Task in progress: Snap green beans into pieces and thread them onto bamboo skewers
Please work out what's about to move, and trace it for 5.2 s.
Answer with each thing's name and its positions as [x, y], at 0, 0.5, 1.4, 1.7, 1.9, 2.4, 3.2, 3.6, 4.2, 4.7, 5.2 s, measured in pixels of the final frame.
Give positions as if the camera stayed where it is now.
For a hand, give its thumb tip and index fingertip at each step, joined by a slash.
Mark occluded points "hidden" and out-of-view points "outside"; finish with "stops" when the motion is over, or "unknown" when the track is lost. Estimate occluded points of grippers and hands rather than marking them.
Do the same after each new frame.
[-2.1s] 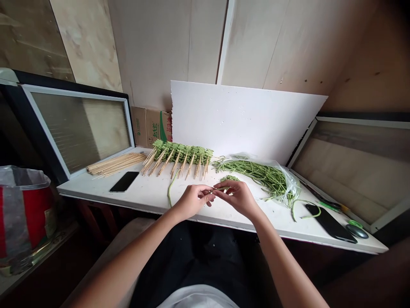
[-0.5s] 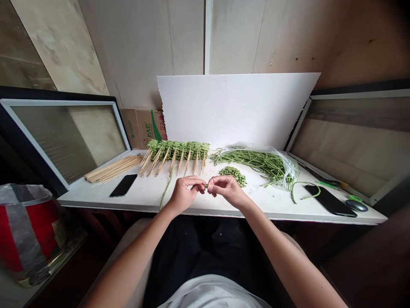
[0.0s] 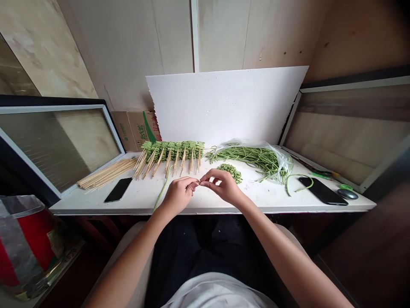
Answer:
long green bean: [160, 196] [159, 197] [163, 196] [162, 197] [162, 197] [165, 204] [176, 216] [182, 214] [164, 197] [158, 198] [160, 196]
left hand: [196, 182]/[199, 187] [195, 187]/[202, 192] [199, 184]/[202, 186] [192, 186]/[202, 191] [195, 188]/[202, 192] [195, 181]/[197, 180] [201, 184]/[197, 175] [206, 190]/[199, 175] [204, 185]/[203, 185] [198, 184]/[200, 188] [198, 184]/[203, 180]
right hand: [201, 185]/[201, 183] [203, 183]/[202, 188] [206, 181]/[202, 186] [206, 184]/[202, 189] [203, 184]/[204, 187] [236, 171]/[237, 172] [238, 163]/[237, 165] [204, 188]/[202, 185] [205, 183]/[206, 183] [203, 187]/[202, 189] [210, 186]/[212, 188]

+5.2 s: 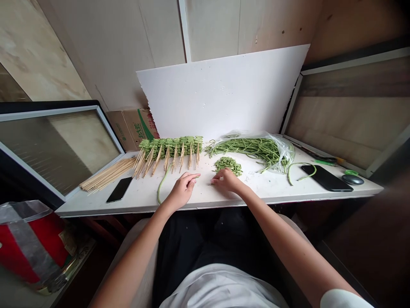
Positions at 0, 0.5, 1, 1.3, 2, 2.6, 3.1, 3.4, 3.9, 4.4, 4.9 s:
long green bean: [159, 193] [161, 193] [164, 192] [165, 191] [162, 193] [162, 194] [165, 191] [166, 189] [170, 186] [171, 187] [169, 184]
left hand: [196, 179]/[201, 175] [203, 182]/[198, 173] [201, 181]/[200, 182] [202, 183]/[201, 184] [199, 182]/[199, 186] [196, 177]/[199, 181] [201, 181]/[195, 174] [199, 183]/[198, 186] [202, 185]/[202, 184] [203, 187]/[204, 189] [204, 191]/[204, 194]
right hand: [210, 180]/[213, 182] [200, 178]/[201, 178] [203, 177]/[203, 175] [205, 178]/[205, 179] [205, 180]/[204, 182] [212, 177]/[215, 180] [198, 181]/[201, 181] [201, 177]/[204, 179] [203, 183]/[204, 185] [206, 185]/[204, 187] [206, 190]/[205, 189]

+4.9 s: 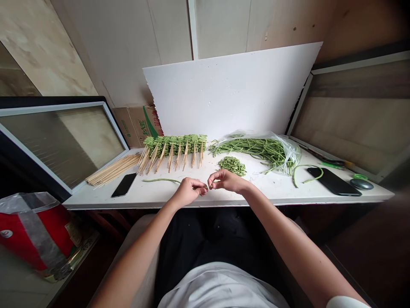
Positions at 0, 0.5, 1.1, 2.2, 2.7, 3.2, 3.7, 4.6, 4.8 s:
short green bean piece: [212, 184] [220, 177] hidden hidden hidden [218, 180] [218, 180] hidden hidden
left hand: [207, 189]/[208, 193] [208, 182]/[209, 183] [209, 183]/[209, 177] [204, 182]/[205, 182] [205, 183]/[206, 187] [206, 179]/[206, 181] [202, 178]/[206, 177] [206, 183]/[206, 175] [206, 183]/[206, 175]
right hand: [210, 188]/[209, 188] [219, 176]/[219, 176] [211, 172]/[207, 175] [205, 180]/[206, 181] [209, 184]/[207, 186] unknown

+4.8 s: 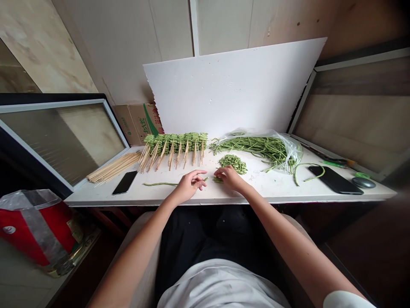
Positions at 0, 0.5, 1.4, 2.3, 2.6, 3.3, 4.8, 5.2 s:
long green bean: [172, 183] [172, 184] [172, 184] [173, 185] [171, 186] [167, 183] [178, 207] [178, 207]
left hand: [207, 181]/[207, 173] [207, 181]/[207, 173] [207, 181]/[207, 174] [209, 183]/[207, 171] [204, 180]/[205, 179] [202, 175]/[204, 174] [195, 172]/[198, 170] [197, 173]/[202, 170]
right hand: [220, 174]/[215, 176] [215, 182]/[214, 176] [218, 184]/[218, 184] [206, 182]/[208, 182] [209, 177]/[210, 177] [203, 176]/[205, 175] [220, 176]/[219, 178] [214, 169]/[213, 172]

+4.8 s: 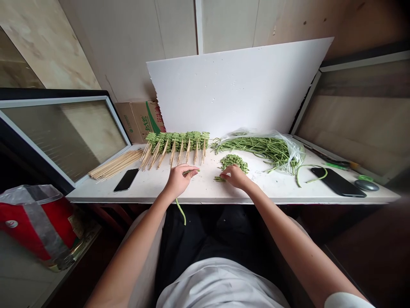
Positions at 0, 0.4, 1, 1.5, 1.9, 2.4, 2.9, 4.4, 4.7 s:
long green bean: [179, 205] [180, 205] [188, 208] [172, 216] [171, 214] [162, 205] [167, 204] [190, 176] [161, 196]
left hand: [197, 171]/[199, 169] [199, 172]/[204, 169] [206, 174]/[206, 170] [203, 171]/[205, 171] [200, 175]/[207, 178] [189, 166]/[191, 166] [193, 169]/[194, 168] [204, 174]/[204, 174] [199, 177]/[204, 182]
right hand: [222, 175]/[220, 177] [216, 168]/[214, 171] [206, 171]/[205, 170] [206, 171]/[207, 171] [206, 175]/[207, 177] [217, 168]/[216, 171] [219, 177]/[219, 178] [205, 174]/[206, 173] [206, 175]/[205, 179]

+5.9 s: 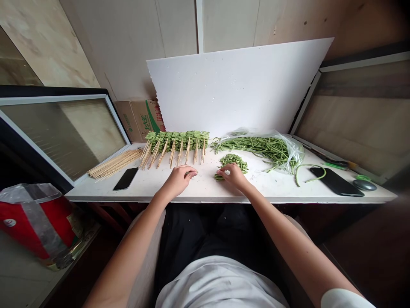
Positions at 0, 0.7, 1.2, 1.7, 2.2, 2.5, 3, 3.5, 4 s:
long green bean: [187, 175] [192, 177] [192, 175] [195, 174] [192, 175] [195, 178] [186, 178] [190, 177] [201, 173]
short green bean piece: hidden hidden hidden hidden hidden hidden [224, 166] [220, 174] hidden
left hand: [195, 172]/[198, 173] [204, 176]/[205, 168] [203, 174]/[203, 173] [203, 175]/[202, 175] [202, 174]/[202, 176] [202, 178]/[203, 184] [200, 177]/[200, 184] [204, 177]/[203, 181] [199, 174]/[206, 166]
right hand: [217, 171]/[219, 174] [206, 174]/[206, 174] [205, 173]/[205, 173] [204, 174]/[206, 173] [203, 175]/[205, 175] [203, 176]/[205, 178] [219, 164]/[220, 165] [217, 174]/[217, 175] [212, 165]/[210, 171]

